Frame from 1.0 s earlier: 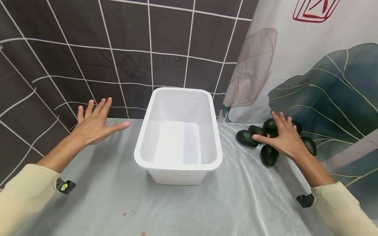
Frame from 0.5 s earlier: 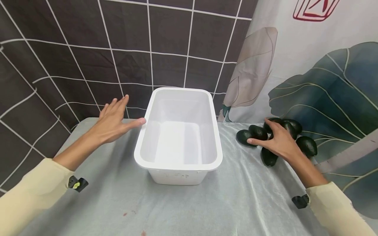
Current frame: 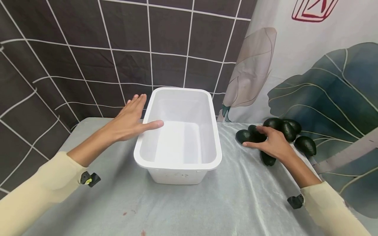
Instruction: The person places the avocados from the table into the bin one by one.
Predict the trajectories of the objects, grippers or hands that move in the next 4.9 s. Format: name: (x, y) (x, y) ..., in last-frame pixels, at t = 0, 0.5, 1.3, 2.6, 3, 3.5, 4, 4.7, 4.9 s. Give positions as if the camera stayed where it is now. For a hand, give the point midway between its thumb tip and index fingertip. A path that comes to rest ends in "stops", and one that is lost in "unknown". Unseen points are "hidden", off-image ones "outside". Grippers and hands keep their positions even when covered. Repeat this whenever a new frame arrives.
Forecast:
dark green avocado: (245, 138) (245, 138) (247, 137) (250, 128) (249, 124) (246, 116) (243, 110) (233, 100) (231, 97)
right hand: (254, 135) (252, 139) (253, 139) (256, 130) (256, 125) (254, 117) (251, 112) (240, 102) (238, 99)

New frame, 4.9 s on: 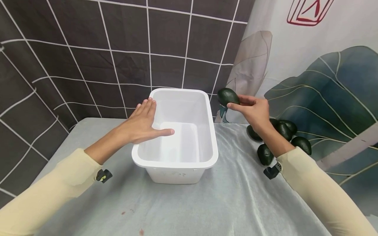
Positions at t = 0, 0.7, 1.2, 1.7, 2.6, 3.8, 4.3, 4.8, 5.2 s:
dark green avocado: (228, 98) (218, 93) (214, 93) (210, 93) (201, 95) (197, 95) (199, 96) (181, 141) (181, 141)
right hand: (235, 100) (225, 94) (219, 93) (213, 93) (204, 95) (202, 95) (203, 96) (206, 95) (211, 96)

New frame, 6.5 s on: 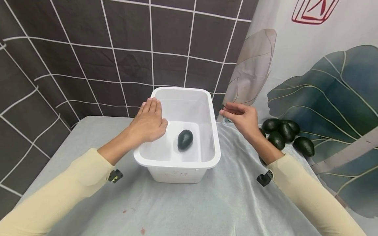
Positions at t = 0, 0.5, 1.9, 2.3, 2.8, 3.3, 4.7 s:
right hand: (226, 108) (234, 114) (255, 124) (262, 127) (266, 130) (270, 138) (268, 149)

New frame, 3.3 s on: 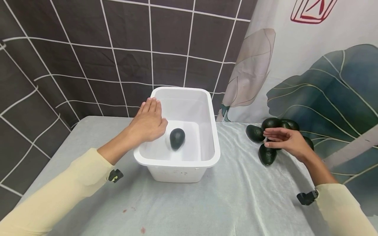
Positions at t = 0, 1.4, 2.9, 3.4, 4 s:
dark green avocado: (268, 153) (263, 149) (257, 143) (255, 136) (252, 128)
right hand: (270, 138) (268, 149) (266, 141) (263, 135) (259, 126)

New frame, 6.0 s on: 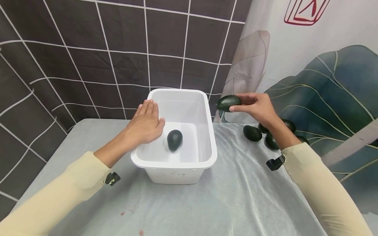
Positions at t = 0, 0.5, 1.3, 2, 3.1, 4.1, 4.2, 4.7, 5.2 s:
dark green avocado: (229, 104) (225, 99) (213, 93) (200, 91) (192, 96) (185, 129) stops
right hand: (236, 102) (232, 98) (221, 92) (208, 89) (197, 93) (198, 94) (198, 94) (201, 92) (206, 95)

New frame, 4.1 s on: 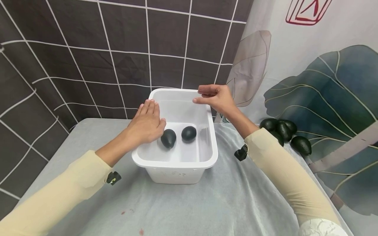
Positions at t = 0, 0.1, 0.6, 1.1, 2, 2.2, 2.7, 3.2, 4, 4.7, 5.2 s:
right hand: (199, 94) (199, 94) (202, 92) (207, 95) (218, 102) (221, 103) (225, 108) (227, 111) (231, 115) (236, 117) (241, 120)

